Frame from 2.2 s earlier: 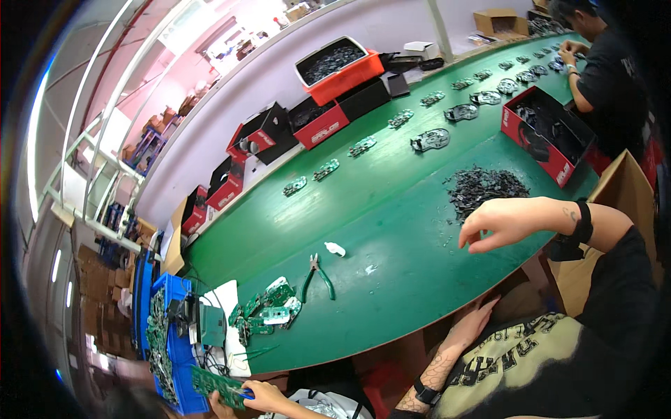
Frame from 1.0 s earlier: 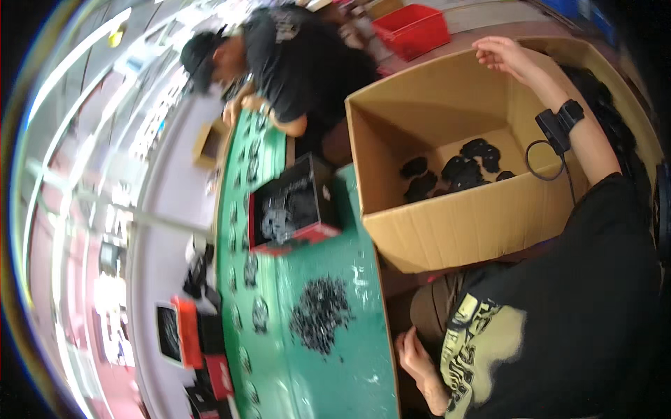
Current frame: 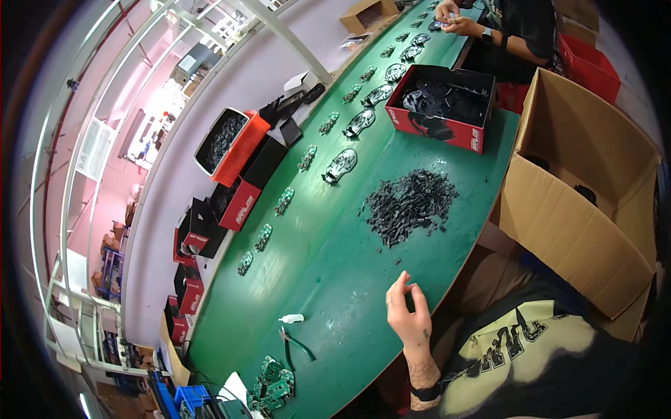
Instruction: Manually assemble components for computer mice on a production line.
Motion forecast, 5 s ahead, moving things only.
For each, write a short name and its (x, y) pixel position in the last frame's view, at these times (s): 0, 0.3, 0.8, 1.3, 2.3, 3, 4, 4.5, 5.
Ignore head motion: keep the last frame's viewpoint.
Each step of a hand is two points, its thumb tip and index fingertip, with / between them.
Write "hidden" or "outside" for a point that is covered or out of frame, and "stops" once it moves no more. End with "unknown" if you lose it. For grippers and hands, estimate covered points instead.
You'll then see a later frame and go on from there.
black mouse base shell: hidden hidden hidden (579, 165) (417, 303) (336, 335) (349, 338) stops
black mouse base shell: hidden hidden hidden (615, 180) (445, 266) (405, 285) (403, 298) (378, 329) (385, 306)
black mouse base shell: hidden hidden hidden (632, 131) (444, 242) (399, 259) (408, 261) (481, 159) (411, 287)
left hand: (412, 288)/(402, 274) (419, 288)/(416, 275) (419, 290)/(420, 281) (401, 308)/(379, 294) (363, 326)/(343, 304) (351, 356)/(336, 351) (410, 301)/(394, 290) (373, 341)/(379, 323) (394, 336)/(407, 314)
right hand: (595, 220)/(606, 205) (578, 247)/(589, 231) (502, 292)/(494, 274) (415, 293)/(388, 280) (429, 224)/(427, 239) (394, 225)/(400, 265) (405, 231)/(392, 259) (477, 122)/(469, 149) (431, 285)/(430, 275)

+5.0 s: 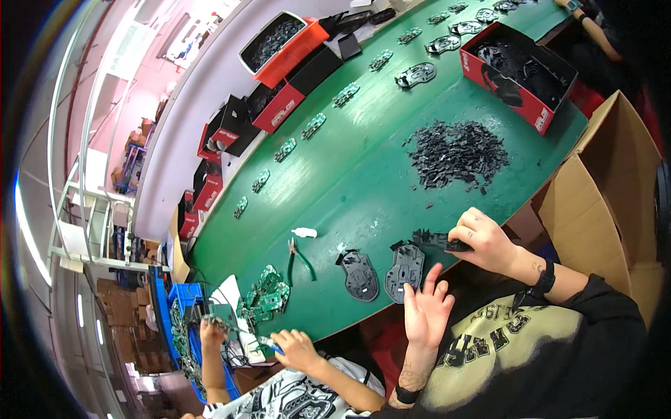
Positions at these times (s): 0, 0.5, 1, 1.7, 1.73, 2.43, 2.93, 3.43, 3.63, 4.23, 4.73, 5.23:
black mouse base shell: (439, 241) (456, 249) (454, 243) stops
left hand: (404, 285)/(424, 267) (412, 265)/(443, 261) (426, 261)/(437, 242) (441, 237)/(446, 229) (438, 239)/(444, 231) (402, 269)/(409, 261) (417, 265)/(424, 256) (458, 261)/(465, 250) (458, 259)/(466, 249) (459, 255)/(465, 244) (458, 264)/(468, 254) (453, 262)/(463, 252)
right hand: (459, 247)/(462, 237) (475, 256)/(472, 235) (492, 251)/(484, 222) unknown

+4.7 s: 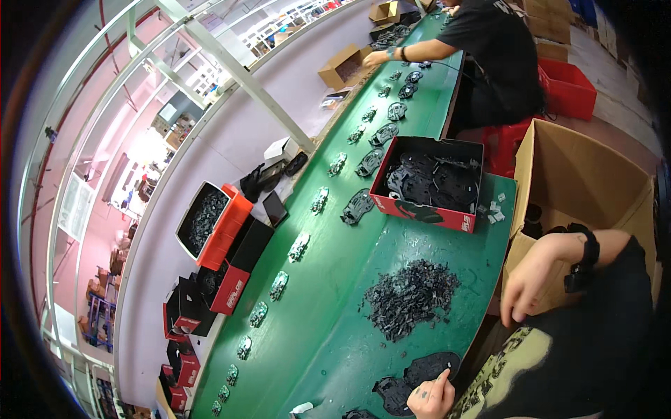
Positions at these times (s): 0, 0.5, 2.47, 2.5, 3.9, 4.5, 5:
clear zip bag with label: hidden hidden hidden hidden (388, 78) (452, 80) (420, 106)
left hand: (442, 380)/(446, 371) (436, 381)/(441, 372) (431, 394)/(427, 384) (430, 394)/(427, 384) (411, 408)/(413, 399) (407, 408)/(409, 401) (417, 406)/(417, 399)
right hand: (527, 326)/(518, 325) (496, 302)/(493, 301) (451, 61)/(454, 85) (451, 61)/(454, 85) (410, 91)/(408, 116) (463, 79)/(449, 90) (422, 99)/(411, 99)

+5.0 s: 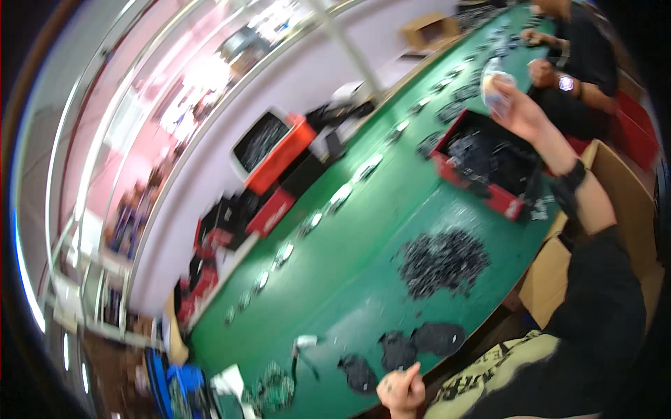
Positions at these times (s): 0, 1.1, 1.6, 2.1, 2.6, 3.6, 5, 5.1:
clear zip bag with label: (497, 88) (364, 373) (356, 345) (360, 324) (363, 332) (358, 316) (354, 334) (348, 335)
beige tape roll: (497, 86) (371, 360) (365, 337) (366, 320) (367, 326) (364, 311) (354, 338) (349, 337)
small blue clip: hidden (374, 381) (372, 361) (371, 340) (376, 347) hidden (372, 353) (366, 353)
left hand: (413, 371)/(416, 364) (360, 362)/(355, 356) (351, 326)/(353, 324) (348, 333)/(349, 333) (350, 322)/(356, 319) (358, 319)/(351, 320) (339, 340)/(358, 319) (336, 339)/(347, 325)
right hand: (501, 82)/(490, 80) (366, 343)/(365, 342) (351, 322)/(356, 323) (346, 291)/(353, 294) (344, 302)/(348, 302) (375, 308)/(382, 301) (366, 317)/(371, 308) (360, 312)/(361, 303)

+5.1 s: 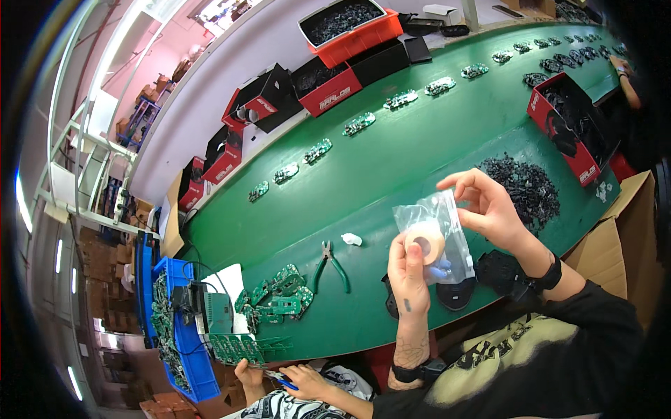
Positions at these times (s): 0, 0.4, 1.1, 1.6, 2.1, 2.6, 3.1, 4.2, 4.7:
clear zip bag with label: (434, 238) (433, 236) (430, 234) (400, 238) (418, 234) (411, 225) stops
beige tape roll: (425, 243) (431, 240) (438, 232) (478, 198) (480, 236) (475, 263) (483, 276) stops
small blue clip: (439, 268) (444, 265) (431, 259) (409, 262) (420, 247) (443, 228) stops
left hand: (410, 242)/(417, 229) (420, 241)/(414, 219) (415, 255)/(418, 251) (388, 262)/(396, 247) (410, 250)/(395, 239) (478, 278)/(459, 241) (478, 291)/(460, 264) (459, 283)/(468, 276) (463, 282)/(467, 274)
right hand: (452, 213)/(457, 201) (442, 240)/(435, 226) (441, 232)/(436, 217) (490, 190)/(472, 184) (491, 248)/(486, 218) (482, 273)/(474, 245) (486, 293)/(481, 265) (482, 283)/(455, 243) (480, 281)/(453, 239)

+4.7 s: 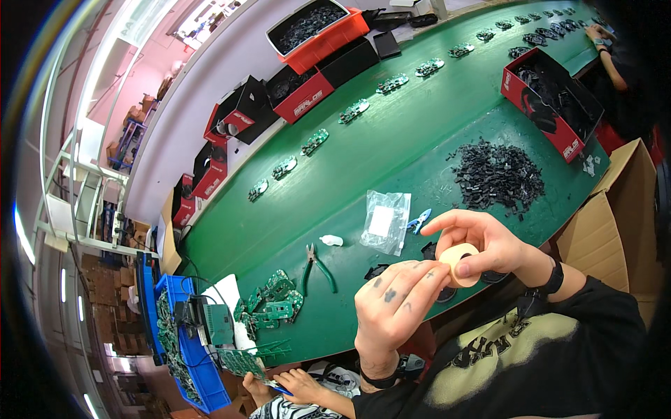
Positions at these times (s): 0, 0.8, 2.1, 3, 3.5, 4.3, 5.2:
beige tape roll: (460, 265) (467, 258) (473, 254) (475, 256) (475, 260) (483, 259) (475, 243)
left hand: (438, 275)/(439, 267) (444, 272)/(448, 261) (447, 265)/(452, 258) (447, 259)/(455, 255) (464, 267)/(460, 245) (469, 256)/(463, 252) (466, 242)/(458, 240)
right hand: (454, 273)/(424, 232) (460, 265)/(432, 222) (468, 263)/(438, 215) (471, 268)/(439, 220) (479, 264)/(441, 223) (487, 267)/(443, 235) (470, 251)/(472, 238)

